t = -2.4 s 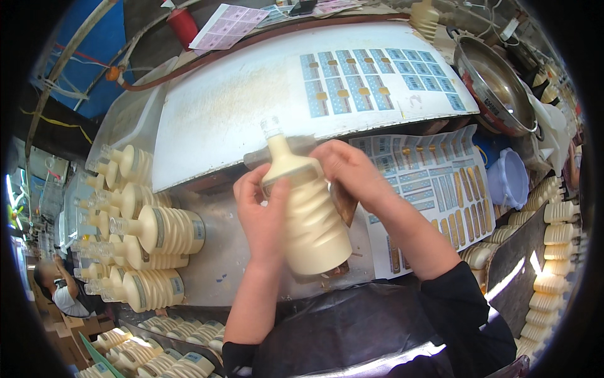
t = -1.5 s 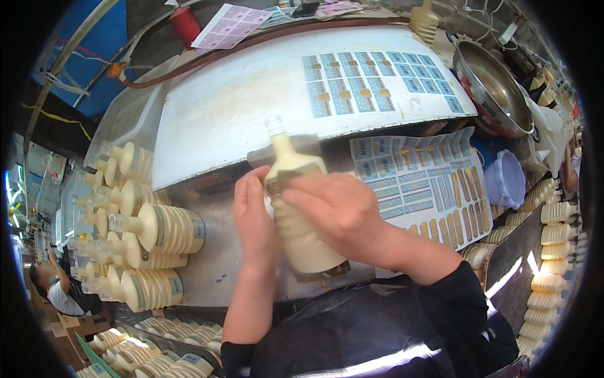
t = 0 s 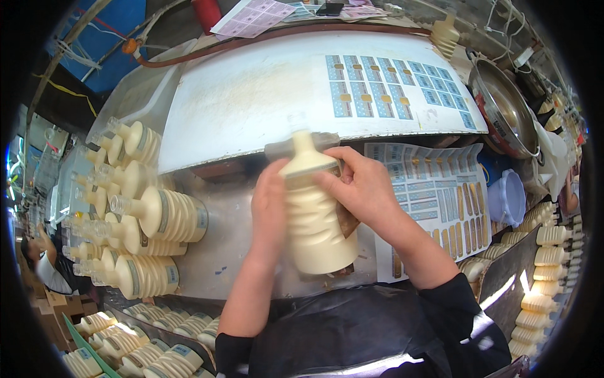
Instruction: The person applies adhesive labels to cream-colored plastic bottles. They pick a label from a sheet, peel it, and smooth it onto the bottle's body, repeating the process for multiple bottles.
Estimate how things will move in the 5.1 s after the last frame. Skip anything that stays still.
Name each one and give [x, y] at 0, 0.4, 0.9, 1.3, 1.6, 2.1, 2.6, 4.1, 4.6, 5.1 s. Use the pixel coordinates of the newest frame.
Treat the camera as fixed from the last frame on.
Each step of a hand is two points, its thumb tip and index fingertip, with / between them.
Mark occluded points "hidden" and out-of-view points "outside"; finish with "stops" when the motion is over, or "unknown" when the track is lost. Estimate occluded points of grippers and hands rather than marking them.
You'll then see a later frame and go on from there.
cream ribbed bottle: [315, 212] [317, 210] [320, 211] [319, 211] [319, 212] [319, 211] [328, 207] [318, 209] stops
brown scraper card: [347, 221] [348, 220] [350, 220] [354, 217] [348, 219] [350, 216] [369, 216] [353, 212] [366, 169] [345, 144]
left hand: [284, 174]/[289, 164] [276, 173]/[289, 163] [294, 173]/[293, 165] [288, 172]/[293, 166] [292, 169]/[295, 165] [283, 179]/[295, 168] [330, 203]/[300, 173] [278, 172]/[287, 165] [274, 174]/[292, 165] [292, 180]/[294, 169]
right hand: [318, 176]/[330, 157] [318, 177]/[333, 158] [320, 177]/[332, 158] [322, 174]/[335, 160] [313, 172]/[336, 158] [322, 166]/[334, 159] [339, 177]/[337, 154] [324, 163]/[314, 164] [362, 140]/[345, 142] [346, 145]/[350, 122]

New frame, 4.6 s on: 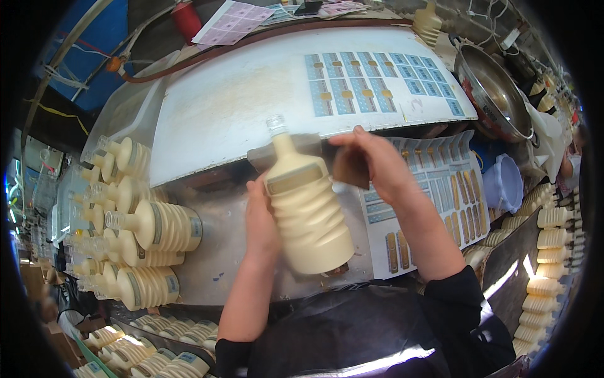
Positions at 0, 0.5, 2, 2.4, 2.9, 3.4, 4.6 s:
cream ribbed bottle: [305, 210] [308, 211] [313, 214] [310, 211] [307, 211] [299, 218] [304, 191]
brown scraper card: [351, 167] [329, 143] [295, 145] [324, 136] [325, 138] [271, 140] hidden
left hand: [261, 179]/[278, 169] [278, 184]/[281, 172] [283, 178]/[284, 169] [271, 174]/[283, 168] [268, 182]/[282, 172] [264, 182]/[278, 166] [262, 207]/[269, 195]
right hand: [345, 138]/[328, 141] [329, 145]/[332, 120] [307, 150]/[301, 121] [331, 141]/[330, 112] [332, 144]/[333, 115] [277, 154]/[276, 130] [264, 233]/[254, 224]

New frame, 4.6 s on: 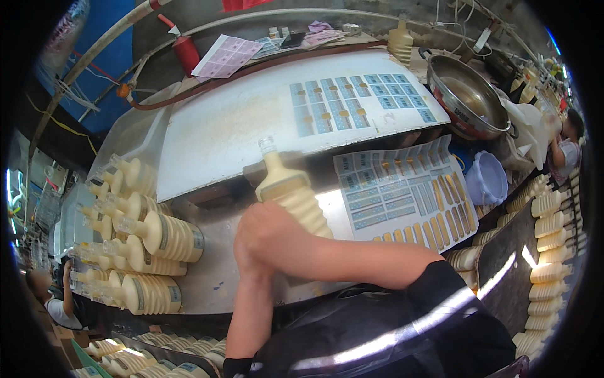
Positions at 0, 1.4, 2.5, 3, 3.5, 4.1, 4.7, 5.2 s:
cream ribbed bottle: [294, 203] [291, 215] stops
brown scraper card: hidden [403, 210] [343, 277] [344, 277] [345, 277] [346, 278] [349, 277] [343, 281]
small blue label: [427, 115] [380, 180] [305, 255] stops
left hand: [258, 219]/[264, 208] [298, 260]/[263, 234] [293, 251]/[274, 231] [298, 250]/[273, 231] unknown
right hand: [259, 237]/[250, 228] [384, 180]/[382, 182] [316, 251]/[335, 219] [316, 250]/[332, 220] [316, 250]/[332, 222] [317, 250]/[332, 222] [323, 253]/[331, 223] [326, 264]/[322, 241]

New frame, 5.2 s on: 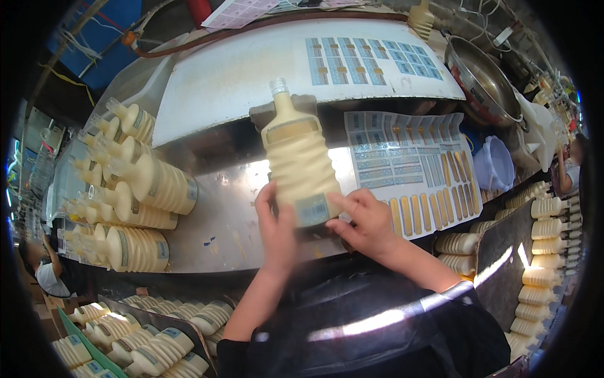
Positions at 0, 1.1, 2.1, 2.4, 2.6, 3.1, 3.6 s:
brown scraper card: [347, 242] hidden [415, 150] [389, 191] [365, 223] [363, 231] [371, 236]
small blue label: [312, 209] [385, 91] [372, 92] stops
long blue label with gold patch: [374, 72] [374, 72] [393, 99] [314, 220] [315, 200] stops
left hand: [286, 204]/[273, 182] [293, 213]/[269, 184] [308, 223]/[271, 189] [313, 229]/[269, 187] [302, 214]/[271, 185] [294, 206]/[274, 186] [283, 205]/[271, 183]
right hand: [330, 222]/[328, 195] [384, 114]/[374, 96] [399, 113]/[398, 110] [348, 213]/[329, 213] [354, 204]/[336, 206] [349, 204]/[332, 206] [348, 197]/[340, 185]

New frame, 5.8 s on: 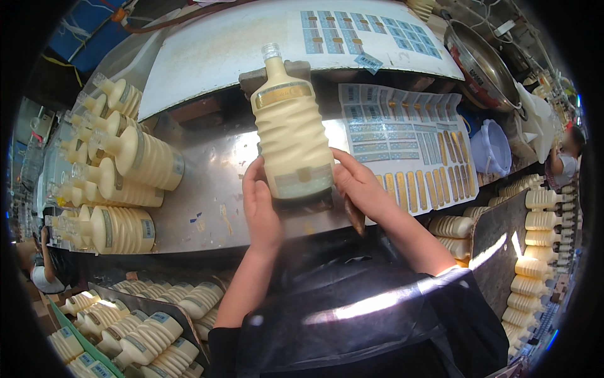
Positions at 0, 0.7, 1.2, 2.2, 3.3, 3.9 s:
brown scraper card: [355, 216] [345, 218] [345, 218] [365, 205] [347, 218] [349, 213]
long blue label with gold patch: [304, 177] [301, 176] [301, 176] [315, 173] [296, 178] [297, 176]
left hand: [262, 180]/[260, 157] [281, 174]/[261, 156] [279, 174]/[263, 155] [306, 193]/[274, 162] [276, 182]/[259, 159] [279, 180]/[256, 159]
right hand: [331, 168]/[323, 151] [316, 172]/[321, 156] [317, 171]/[321, 156] [350, 150]/[329, 157] [320, 173]/[317, 154] [323, 165]/[318, 146]

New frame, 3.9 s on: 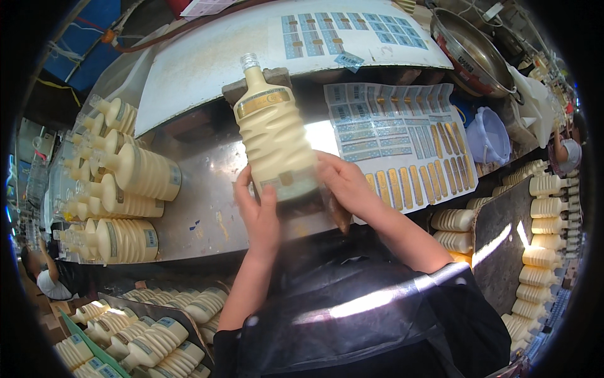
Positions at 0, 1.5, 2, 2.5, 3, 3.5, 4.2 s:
brown scraper card: [340, 214] [338, 172] [326, 156] [329, 164] [333, 172] [337, 181] [325, 183]
long blue label with gold patch: [286, 180] [292, 182] [290, 179] [302, 174] [308, 174] [295, 178] [287, 181]
left hand: [269, 185]/[247, 166] [272, 179]/[250, 161] [286, 199]/[253, 167] [295, 191]/[262, 164] [295, 189]/[265, 163] [291, 198]/[257, 168] [257, 185]/[251, 166]
right hand: [311, 168]/[306, 148] [336, 170]/[344, 151] [330, 167]/[326, 153] [310, 213]/[292, 202] [297, 217]/[281, 206] [332, 172]/[337, 157] [333, 173]/[335, 160]

